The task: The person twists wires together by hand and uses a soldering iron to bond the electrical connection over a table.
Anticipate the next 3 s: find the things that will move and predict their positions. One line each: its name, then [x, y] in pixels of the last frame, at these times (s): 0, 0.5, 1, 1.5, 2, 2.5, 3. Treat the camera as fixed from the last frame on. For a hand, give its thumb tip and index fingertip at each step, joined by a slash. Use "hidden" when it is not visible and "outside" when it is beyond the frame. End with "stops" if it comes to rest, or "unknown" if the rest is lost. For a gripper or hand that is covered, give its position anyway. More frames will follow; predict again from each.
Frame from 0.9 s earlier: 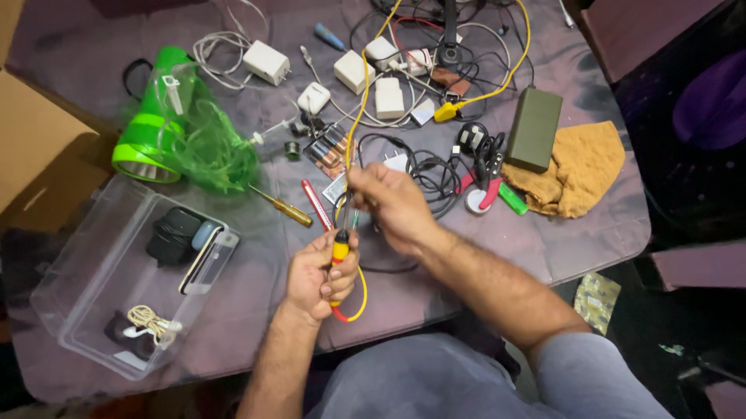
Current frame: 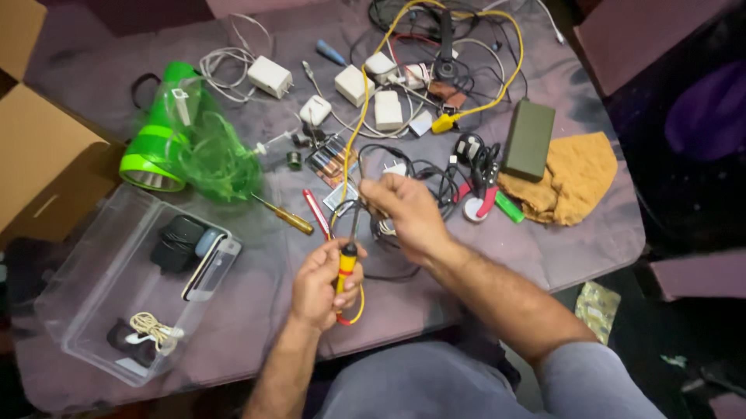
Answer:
yellow-handled soldering iron: [349, 253] [353, 248] [352, 246] [351, 245] [347, 248] [354, 252] [379, 265]
left hand: [334, 244]/[359, 252] [357, 253]/[350, 244] [362, 255]/[344, 244] [362, 253]/[343, 242] [361, 252]/[341, 240] [349, 257]/[358, 252] [377, 271]/[380, 264]
right hand: [367, 178]/[378, 197] [374, 175]/[386, 192] [368, 196]/[383, 211] [357, 210]/[373, 223] [381, 178]/[386, 191] [418, 215]/[415, 213] [438, 248]/[437, 232]

